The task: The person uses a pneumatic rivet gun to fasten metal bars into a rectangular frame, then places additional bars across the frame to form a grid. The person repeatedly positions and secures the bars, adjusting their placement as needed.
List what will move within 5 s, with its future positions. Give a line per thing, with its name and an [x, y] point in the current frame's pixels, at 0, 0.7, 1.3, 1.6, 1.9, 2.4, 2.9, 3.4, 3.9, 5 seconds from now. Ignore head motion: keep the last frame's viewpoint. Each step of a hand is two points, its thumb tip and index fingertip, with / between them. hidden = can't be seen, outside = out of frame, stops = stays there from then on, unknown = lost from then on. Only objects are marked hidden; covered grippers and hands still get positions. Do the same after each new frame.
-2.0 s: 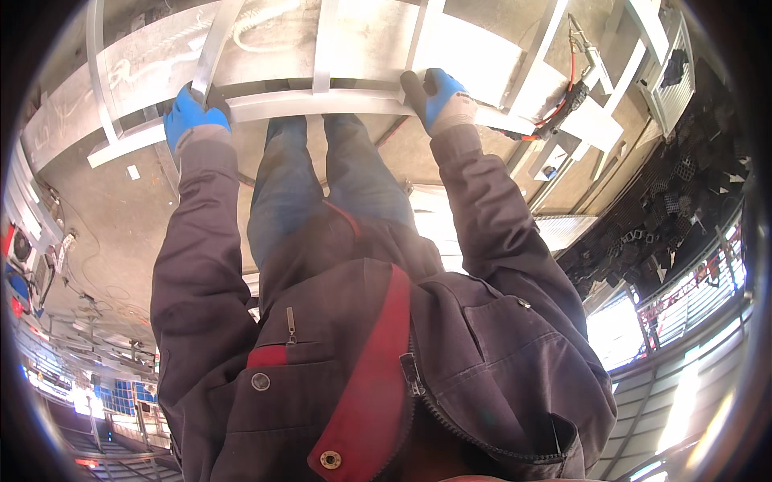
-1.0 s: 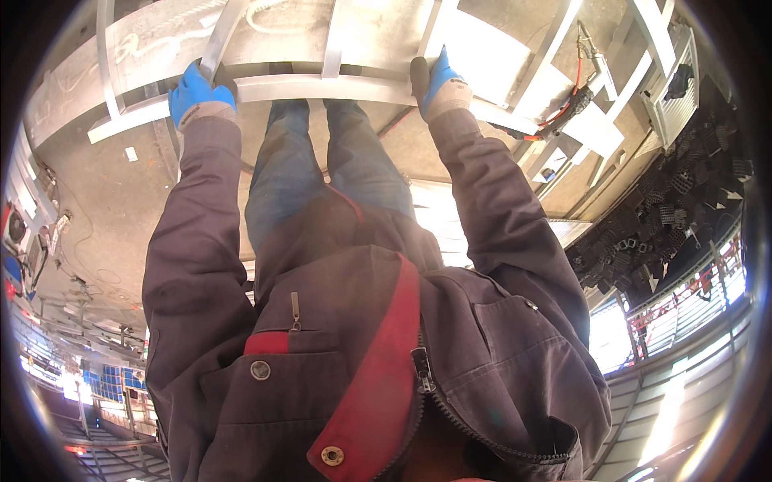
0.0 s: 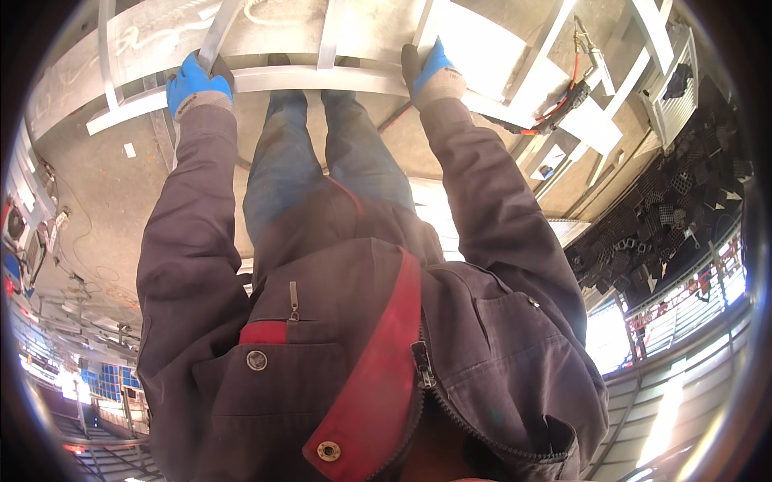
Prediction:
aluminum crossbar: [222, 24] outside hidden outside stops
aluminum crossbar: [431, 20] outside outside [428, 14] [429, 20] [423, 28] [415, 47] [412, 61] [422, 16] outside
long aluminum frame rail: [324, 78] [324, 78] [324, 78] [324, 78] [331, 78] [336, 76] [337, 73] [340, 68] [341, 64] [329, 53]
left hand: [208, 75]/[193, 55] [206, 57]/[191, 46] outside [326, 92]/[328, 79] [395, 84]/[399, 67] [404, 83]/[403, 64] [408, 92]/[415, 83] [413, 85]/[414, 73] [415, 81]/[412, 68] [394, 82]/[395, 68]
right hand: [407, 50]/[437, 39] [402, 47]/[432, 36] [403, 49]/[425, 35] [400, 47]/[423, 43] [403, 44]/[421, 56] [406, 41]/[417, 51] [410, 39]/[423, 52] [409, 34]/[424, 50] [418, 28]/[418, 45] [412, 26]/[424, 36]

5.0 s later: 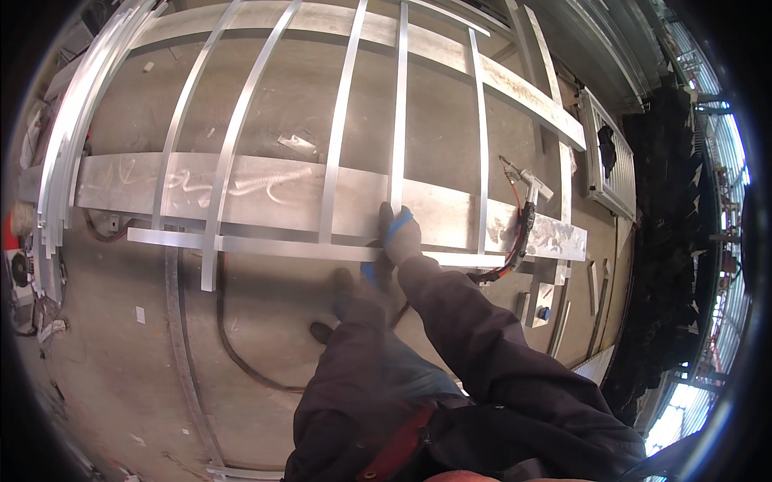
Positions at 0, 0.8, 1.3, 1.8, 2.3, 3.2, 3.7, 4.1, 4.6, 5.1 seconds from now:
aluminum crossbar: [401, 108] [402, 109] [398, 111] [398, 111] [398, 111] [399, 112] [398, 113] [400, 179] stops
left hand: [381, 269]/[381, 259] [389, 262]/[387, 248] [383, 259]/[383, 246] [361, 261]/[382, 247] [386, 255]/[386, 244] [388, 257]/[387, 245] [382, 262]/[383, 250] [382, 260]/[382, 252] [390, 258]/[400, 245] [395, 239]/[393, 227]
right hand: [384, 206]/[395, 217] [384, 208]/[393, 219] [382, 209]/[395, 215] [381, 210]/[394, 217] [382, 209]/[393, 219] [382, 209]/[394, 216] [382, 208]/[393, 215] [383, 204]/[400, 214] [393, 217]/[401, 205] [390, 186]/[405, 201]

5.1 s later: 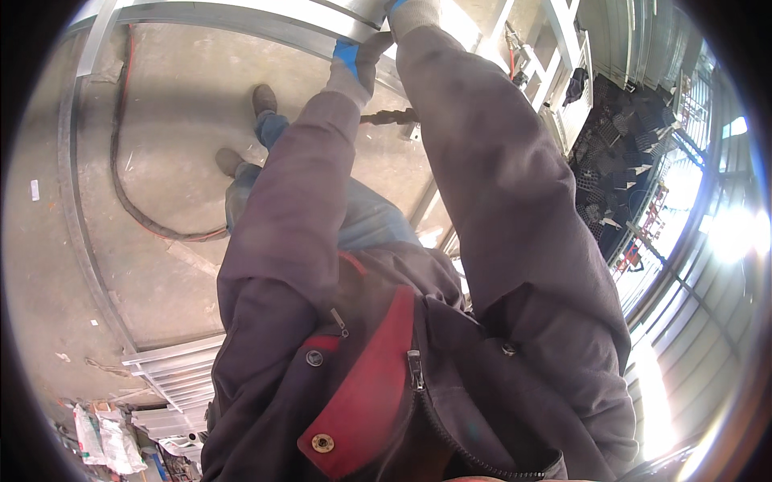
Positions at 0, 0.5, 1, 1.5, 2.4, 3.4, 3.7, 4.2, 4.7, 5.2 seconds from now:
aluminum crossbar: outside outside outside outside [384, 22] [387, 13] [382, 15] [386, 2] [385, 5] [373, 17]
long aluminum frame rail: [283, 14] [287, 8] [280, 29] [271, 47] [262, 62] [270, 43] [277, 33] [282, 26] [283, 25] hidden
left hand: [388, 32]/[384, 21] [378, 30]/[375, 19] [387, 48]/[373, 39] [378, 56]/[371, 59] [374, 75]/[366, 73] [384, 58]/[370, 63] [392, 49]/[382, 53] [386, 44]/[381, 44] [392, 41]/[380, 50] unknown
right hand: outside/[404, 2] outside/[398, 7] outside/[393, 20] outside/[390, 25] outside outside outside outside outside outside

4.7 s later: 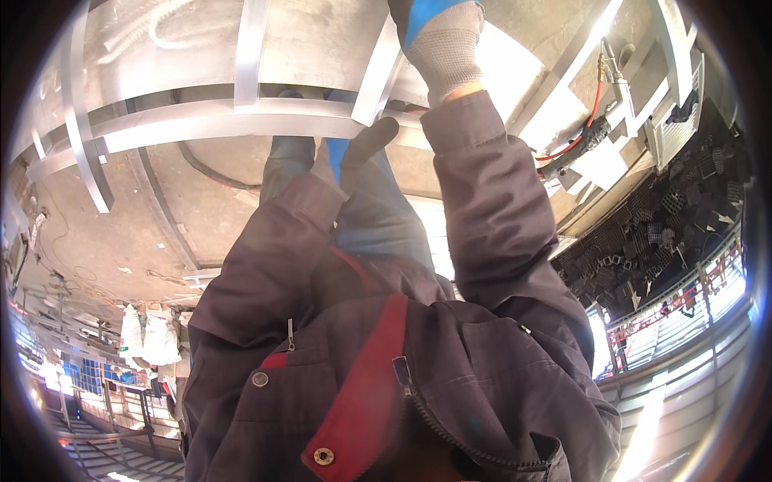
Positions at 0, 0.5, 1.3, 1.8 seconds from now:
aluminum crossbar: [386, 58] [379, 66] [423, 10] outside
right hand: outside outside outside [384, 9]/outside

